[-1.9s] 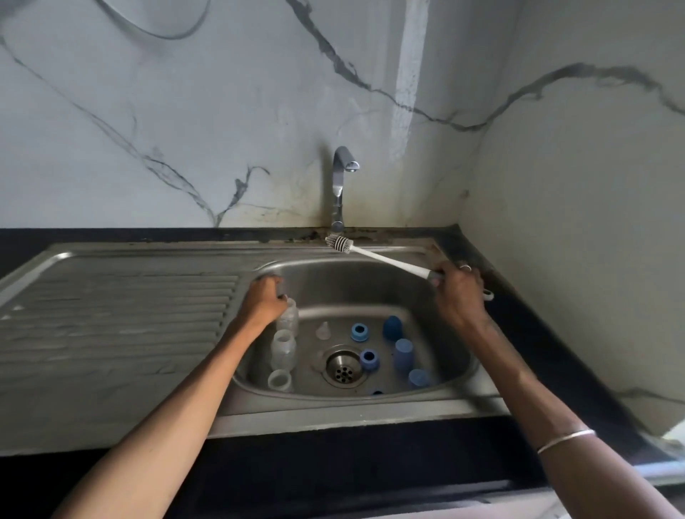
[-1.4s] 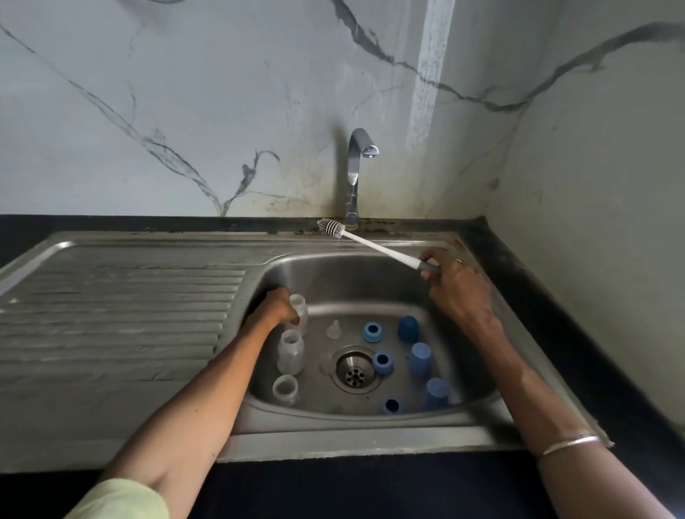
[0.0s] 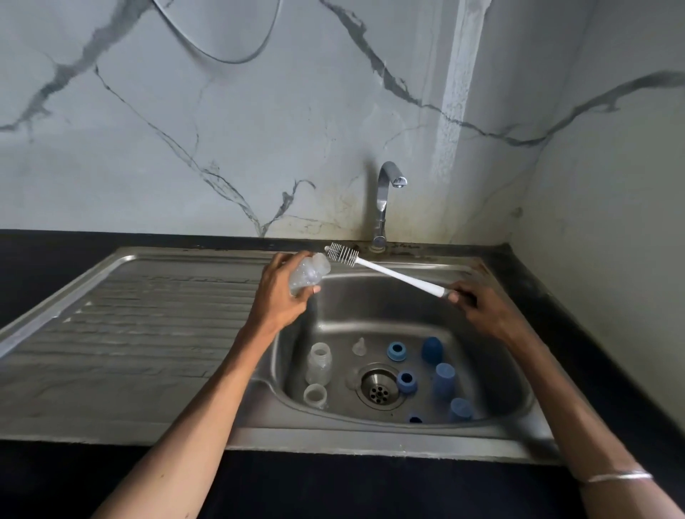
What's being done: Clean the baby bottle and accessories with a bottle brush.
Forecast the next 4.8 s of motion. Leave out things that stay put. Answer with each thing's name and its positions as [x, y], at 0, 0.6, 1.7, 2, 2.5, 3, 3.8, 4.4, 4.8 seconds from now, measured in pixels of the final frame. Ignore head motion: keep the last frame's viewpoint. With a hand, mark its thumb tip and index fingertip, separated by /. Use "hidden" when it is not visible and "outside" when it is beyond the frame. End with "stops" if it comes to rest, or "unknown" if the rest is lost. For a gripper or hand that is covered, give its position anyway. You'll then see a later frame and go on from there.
white and grey bottle brush: [413, 281] [412, 297] [413, 292] [402, 301] [411, 291] [415, 286] [408, 285] [407, 290] [410, 300]
clear plastic baby bottle: [308, 274] [341, 297] [339, 289] [332, 287] [333, 294] [340, 291] [329, 274] [325, 277] [325, 289]
left hand: [315, 291]/[306, 255] [342, 317]/[342, 279] [349, 310]/[344, 279] [344, 306]/[332, 275] [334, 288]/[340, 292] [350, 303]/[339, 286] [329, 289]/[325, 262] [322, 292]/[321, 267] [322, 301]/[324, 276]
right hand: [450, 298]/[443, 296] [444, 310]/[437, 289] [449, 304]/[440, 285] [433, 312]/[425, 306] [449, 301]/[436, 276] [455, 296]/[444, 276] [439, 301]/[433, 287] [446, 304]/[432, 287] [449, 311]/[436, 300]

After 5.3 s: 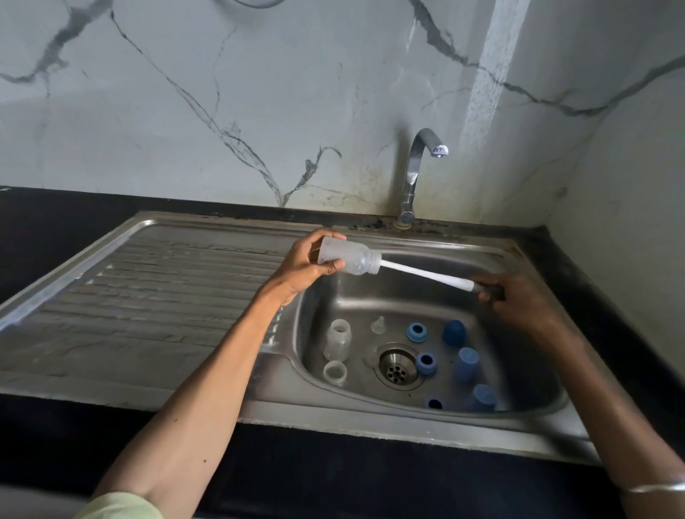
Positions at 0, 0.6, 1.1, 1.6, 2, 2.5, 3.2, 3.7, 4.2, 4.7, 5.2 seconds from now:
white and grey bottle brush: [443, 278] [447, 279] [463, 265] [466, 264] [449, 271] [436, 282] [429, 279] [440, 273] [439, 274] [453, 270] [469, 263]
clear plastic baby bottle: [349, 257] [348, 260] [345, 259] [343, 256] [339, 250] [346, 255] [353, 257] [355, 277] [354, 263] [341, 251] [345, 255]
left hand: [344, 269]/[343, 241] [341, 273]/[344, 248] [338, 268]/[342, 247] [337, 263]/[340, 245] [333, 259]/[337, 235] [341, 259]/[343, 247] [348, 263]/[348, 244] [352, 267]/[354, 274] [348, 271]/[349, 250] [335, 256]/[336, 243] [341, 255]/[342, 249]
right hand: [480, 294]/[470, 279] [485, 297]/[470, 281] [508, 283]/[496, 258] [508, 281]/[502, 257] [484, 290]/[479, 278] [474, 298]/[457, 295] [461, 296]/[450, 288] [487, 288]/[467, 262] [476, 292]/[463, 270] [489, 290]/[476, 277] [509, 286]/[504, 260]

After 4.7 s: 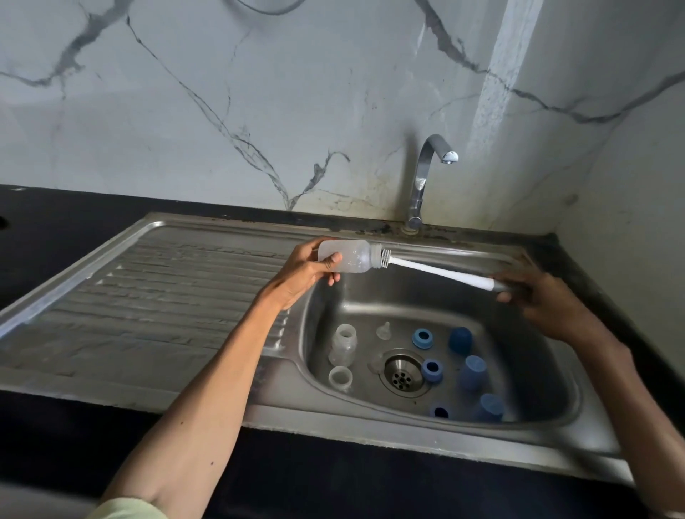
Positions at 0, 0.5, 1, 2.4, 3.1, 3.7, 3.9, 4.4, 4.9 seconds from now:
white and grey bottle brush: [461, 277] [478, 271] [490, 262] [469, 259] [460, 259] [450, 259] [447, 261] [448, 261] [456, 261]
clear plastic baby bottle: [349, 256] [353, 260] [347, 244] [354, 243] [347, 240] [340, 237] [347, 238] [345, 241] [381, 260]
left hand: [343, 261]/[344, 248] [349, 260]/[350, 254] [342, 250]/[342, 242] [356, 256]/[361, 246] [352, 255]/[354, 246] [352, 254]/[344, 237] [356, 256]/[349, 239] [352, 259]/[348, 242] [390, 284]/[381, 255]
right hand: [498, 298]/[485, 285] [519, 294]/[513, 268] [531, 287]/[523, 263] [504, 289]/[498, 260] [501, 286]/[491, 261] [480, 286]/[476, 262] [475, 288]/[471, 264] [477, 284]/[472, 259] [492, 286]/[487, 259]

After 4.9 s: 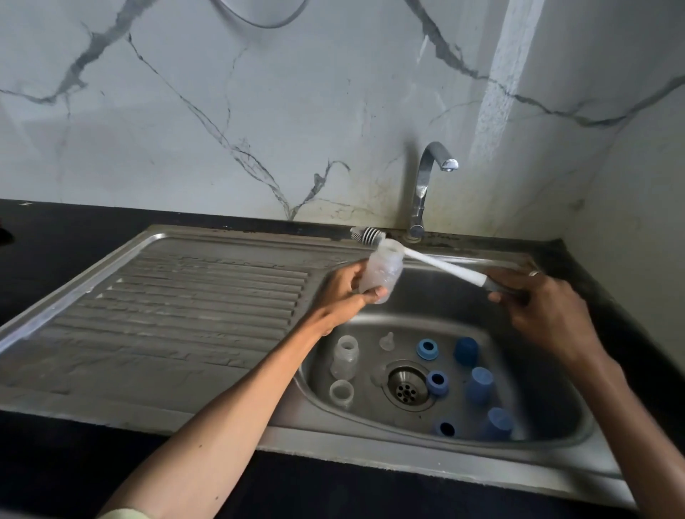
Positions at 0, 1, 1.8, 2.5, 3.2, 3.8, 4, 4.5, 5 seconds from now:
white and grey bottle brush: [458, 271] [506, 281] [498, 280] [502, 281] [482, 271] [482, 271] [482, 268] [432, 286] [422, 289]
clear plastic baby bottle: [381, 271] [394, 291] [387, 295] [385, 294] [373, 279] [371, 277] [364, 265] [331, 246] [331, 247]
left hand: [391, 295]/[382, 265] [388, 322]/[389, 284] [381, 324]/[384, 283] [380, 325]/[385, 284] [372, 302]/[374, 271] [374, 298]/[374, 267] [369, 282]/[370, 266] [329, 247]/[338, 251] [337, 251]/[344, 253]
right hand: [497, 296]/[490, 268] [545, 300]/[541, 276] [534, 296]/[524, 276] [537, 299]/[522, 276] [518, 291]/[512, 269] [518, 292]/[512, 270] [518, 292]/[513, 268] [462, 311]/[455, 287] [451, 312]/[443, 293]

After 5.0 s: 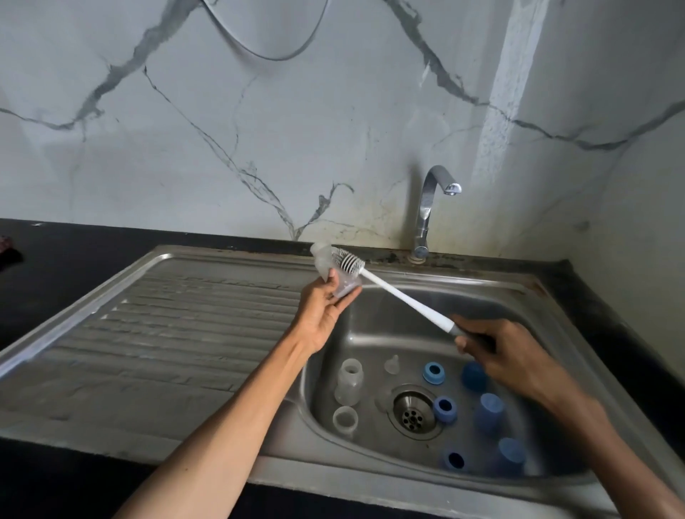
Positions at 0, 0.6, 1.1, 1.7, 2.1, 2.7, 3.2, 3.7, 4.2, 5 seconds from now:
white and grey bottle brush: [427, 312] [426, 310] [418, 324] [422, 338] [428, 329] [428, 313] [435, 309] [431, 311] [420, 314] [434, 312]
clear plastic baby bottle: [335, 270] [346, 266] [339, 268] [341, 265] [343, 267] [335, 266] [340, 264] [330, 250] [341, 264] [343, 261]
left hand: [341, 273]/[348, 275] [352, 274]/[360, 273] [342, 268]/[351, 269] [342, 268]/[350, 266] [353, 273]/[356, 271] [343, 268]/[351, 267] [343, 266]/[353, 268] [329, 255]/[345, 254] [345, 274]/[351, 273] [353, 269]/[353, 269]
right hand: [457, 338]/[449, 317] [454, 337]/[446, 321] [441, 357]/[429, 335] [443, 373]/[437, 370] [447, 361]/[441, 362] [447, 340]/[444, 341] [453, 336]/[450, 338] [449, 337]/[451, 346] [437, 341]/[431, 335] [453, 338]/[449, 343]

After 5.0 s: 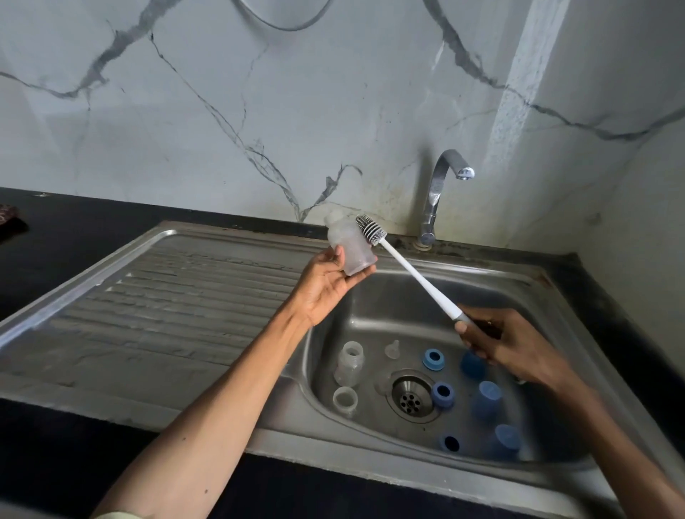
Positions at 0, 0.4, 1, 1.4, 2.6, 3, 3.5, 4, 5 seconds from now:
white and grey bottle brush: [439, 297] [441, 297] [438, 305] [437, 302] [444, 321] [440, 309] [442, 305] [456, 304] [451, 299]
clear plastic baby bottle: [350, 243] [354, 245] [343, 249] [351, 252] [334, 249] [342, 250] [336, 247] [351, 260] [358, 261]
left hand: [359, 251]/[359, 251] [363, 253]/[364, 255] [346, 243]/[355, 244] [357, 248]/[360, 251] [324, 241]/[341, 243] [342, 242]/[348, 243] [338, 248]/[335, 245] [368, 280]/[352, 260] [370, 280]/[356, 255]
right hand: [457, 324]/[453, 329] [459, 325]/[453, 325] [459, 334]/[459, 335] [455, 329]/[447, 328] [468, 352]/[454, 345] [461, 339]/[451, 334] [464, 337]/[450, 330] [478, 330]/[471, 327] [476, 325]/[467, 309]

